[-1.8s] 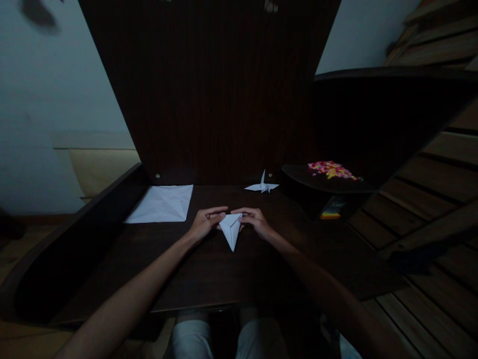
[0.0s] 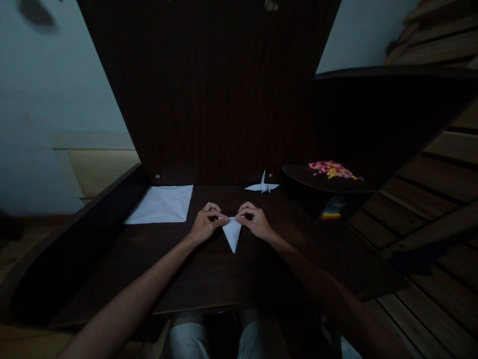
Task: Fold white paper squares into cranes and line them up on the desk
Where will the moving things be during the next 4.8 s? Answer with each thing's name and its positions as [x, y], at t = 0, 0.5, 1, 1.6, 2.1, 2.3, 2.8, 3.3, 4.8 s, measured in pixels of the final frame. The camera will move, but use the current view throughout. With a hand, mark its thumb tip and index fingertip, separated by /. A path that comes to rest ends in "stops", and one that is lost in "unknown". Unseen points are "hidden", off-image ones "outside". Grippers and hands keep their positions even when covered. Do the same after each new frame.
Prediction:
partly folded white origami paper: [232, 232] [233, 224] [233, 223] [232, 226] [230, 225] [230, 225] [234, 227] [233, 221] [230, 223]
left hand: [230, 220]/[228, 219] [227, 214]/[226, 214] [226, 213]/[224, 205] [227, 214]/[228, 216] [223, 212]/[224, 212] [223, 212]/[224, 212] [221, 216]/[225, 214] [222, 216]/[222, 206] [221, 229]/[221, 220]
right hand: [235, 218]/[236, 219] [237, 212]/[235, 208] [238, 215]/[236, 207] [238, 213]/[236, 210] [239, 210]/[242, 219] [240, 215]/[241, 220] [243, 216]/[242, 217] [246, 210]/[245, 211] [240, 228]/[235, 222]

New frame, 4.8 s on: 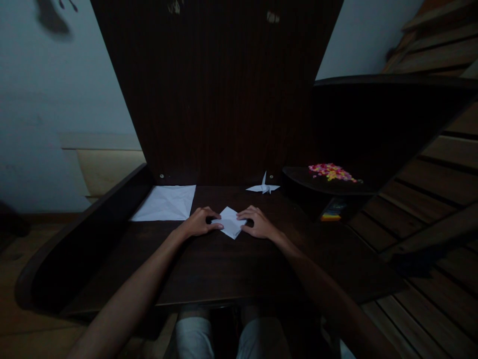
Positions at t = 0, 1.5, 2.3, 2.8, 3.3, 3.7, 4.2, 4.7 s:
left hand: [223, 227]/[223, 219] [227, 223]/[229, 212] [231, 228]/[231, 218] [229, 227]/[228, 207] [228, 225]/[228, 221] [231, 232]/[230, 220] [231, 230]/[235, 228] [233, 236]/[234, 223]
right hand: [241, 227]/[236, 221] [238, 218]/[239, 218] [239, 221]/[240, 213] [238, 218]/[237, 213] [237, 221]/[236, 216] [243, 214]/[238, 212] [244, 219]/[237, 213] [238, 223]/[236, 219]

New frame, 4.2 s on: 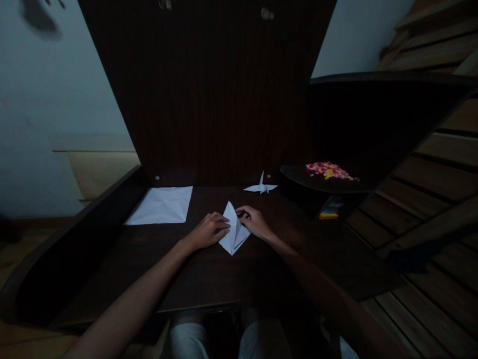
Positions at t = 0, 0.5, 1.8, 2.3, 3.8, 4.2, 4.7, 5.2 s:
partly folded white origami paper: [233, 229] [232, 229] [227, 225] [229, 229] [225, 209] [231, 212] [230, 223] [229, 224]
left hand: [229, 232]/[232, 229] [231, 237]/[231, 224] [229, 245]/[232, 219] [229, 245]/[233, 215] [216, 208]/[220, 208] [225, 215]/[228, 215] [217, 224]/[225, 215] [218, 236]/[226, 218]
right hand: [242, 219]/[235, 214] [236, 223]/[233, 220] [235, 220]/[230, 220] [237, 216]/[232, 216] [238, 208]/[240, 212] [240, 211]/[242, 206] [240, 217]/[238, 204] [242, 225]/[231, 221]

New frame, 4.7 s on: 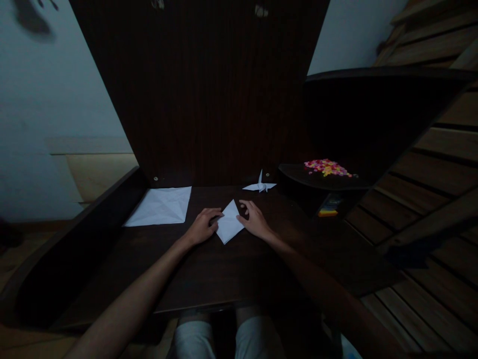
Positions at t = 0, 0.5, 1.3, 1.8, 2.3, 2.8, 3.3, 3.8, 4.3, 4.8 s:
left hand: [217, 224]/[224, 215] [218, 235]/[225, 218] [218, 227]/[225, 218] [222, 222]/[226, 215] [221, 231]/[228, 216] [227, 226]/[229, 216] [223, 223]/[221, 213] [225, 228]/[226, 216] [226, 227]/[227, 219] [228, 232]/[231, 219]
right hand: [239, 216]/[237, 203] [241, 224]/[230, 220] [238, 232]/[228, 217] [234, 224]/[230, 215] [236, 218]/[236, 212] [236, 220]/[236, 213] [234, 218]/[232, 209] [242, 219]/[234, 208] [234, 223]/[232, 211] [233, 223]/[228, 216]

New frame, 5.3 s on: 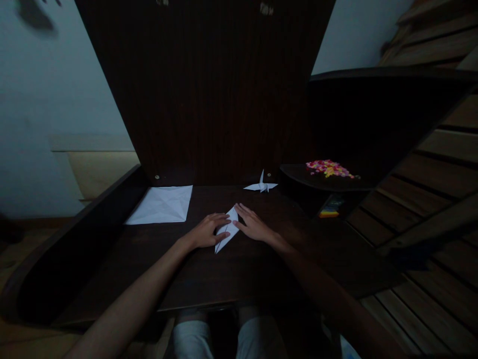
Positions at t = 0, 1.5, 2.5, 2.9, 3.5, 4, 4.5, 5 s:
left hand: [229, 235]/[233, 222] [223, 223]/[224, 217] [222, 224]/[225, 215] [222, 221]/[223, 217] [224, 225]/[227, 217] [224, 224]/[228, 217] [225, 224]/[227, 222] [226, 226]/[229, 224]
right hand: [233, 222]/[232, 208] [234, 223]/[229, 215] [234, 224]/[228, 218] [232, 227]/[231, 223] [230, 227]/[228, 222] [231, 227]/[226, 218] [231, 228]/[227, 223] [233, 229]/[229, 224]

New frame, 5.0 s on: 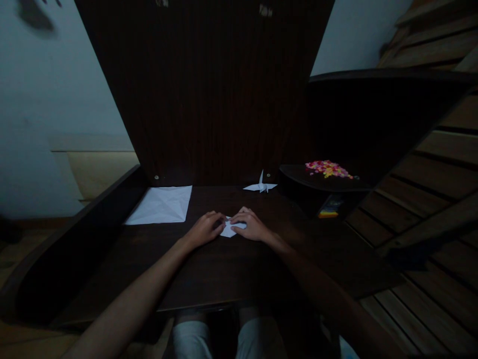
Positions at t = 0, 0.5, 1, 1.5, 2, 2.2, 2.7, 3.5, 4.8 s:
partly folded white origami paper: [229, 227] [229, 229] [229, 228] [229, 228] [229, 227] [229, 226] [230, 226] [229, 213] [222, 229]
left hand: [225, 226]/[229, 224] [229, 238]/[230, 232] [228, 232]/[230, 230] [227, 235]/[231, 231] [226, 237]/[233, 226] [224, 235]/[233, 222] [217, 235]/[232, 218] [222, 214]/[225, 211] [226, 223]/[224, 228]
right hand: [232, 229]/[228, 225] [234, 238]/[227, 230] [232, 229]/[226, 228] [239, 233]/[226, 227] [240, 227]/[229, 225] [238, 224]/[228, 222] [238, 219]/[230, 218] [242, 208]/[242, 194] [231, 230]/[226, 226]

